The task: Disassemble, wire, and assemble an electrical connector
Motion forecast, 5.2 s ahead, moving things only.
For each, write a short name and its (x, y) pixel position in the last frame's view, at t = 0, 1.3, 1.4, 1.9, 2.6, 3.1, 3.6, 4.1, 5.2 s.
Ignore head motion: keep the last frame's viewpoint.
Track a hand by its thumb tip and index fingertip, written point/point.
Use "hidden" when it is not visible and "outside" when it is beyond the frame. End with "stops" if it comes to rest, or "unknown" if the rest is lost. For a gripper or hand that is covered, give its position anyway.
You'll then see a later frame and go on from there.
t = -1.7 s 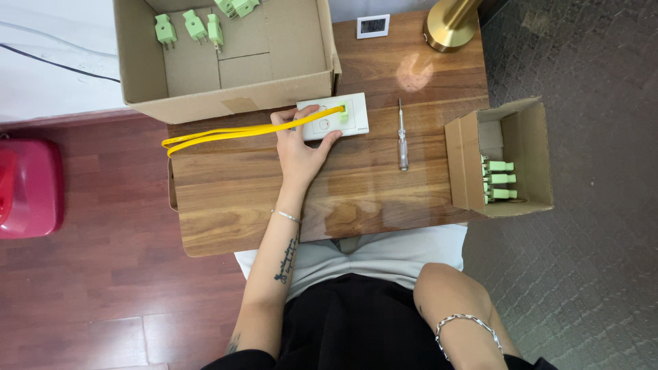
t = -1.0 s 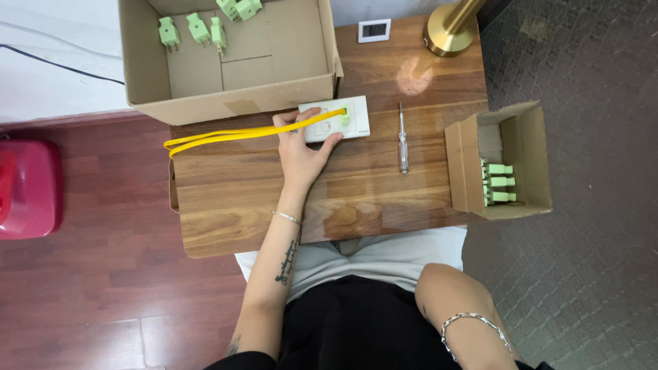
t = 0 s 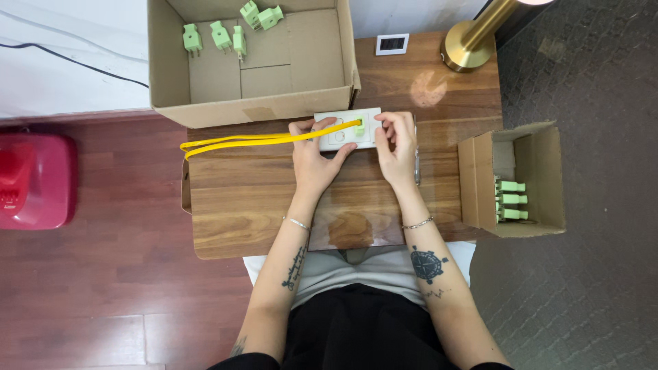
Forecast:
right hand: (379, 126)/(377, 117) (358, 133)/(361, 112) stops

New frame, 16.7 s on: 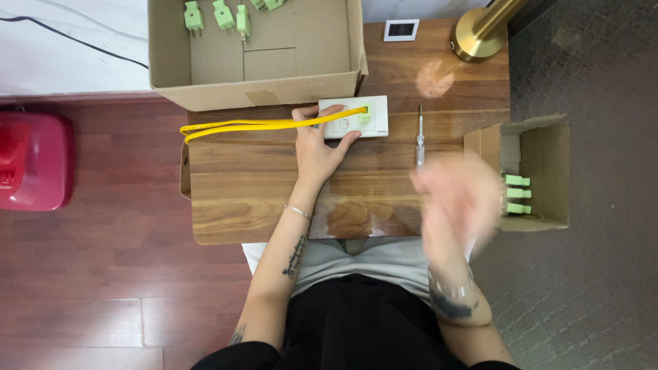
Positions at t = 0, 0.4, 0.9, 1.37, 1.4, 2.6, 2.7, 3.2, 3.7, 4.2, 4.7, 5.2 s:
right hand: (439, 180)/(422, 194) (358, 125)/(367, 100) (359, 120)/(366, 99) stops

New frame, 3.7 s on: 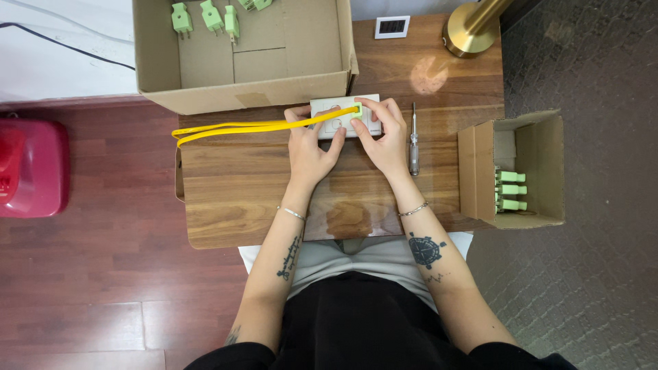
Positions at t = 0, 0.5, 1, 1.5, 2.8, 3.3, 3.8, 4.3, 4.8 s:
left hand: (345, 130)/(338, 109) (345, 133)/(338, 109) (345, 133)/(338, 109) (345, 133)/(338, 109) (345, 132)/(338, 110) (346, 131)/(340, 113) (336, 122)/(328, 103) stops

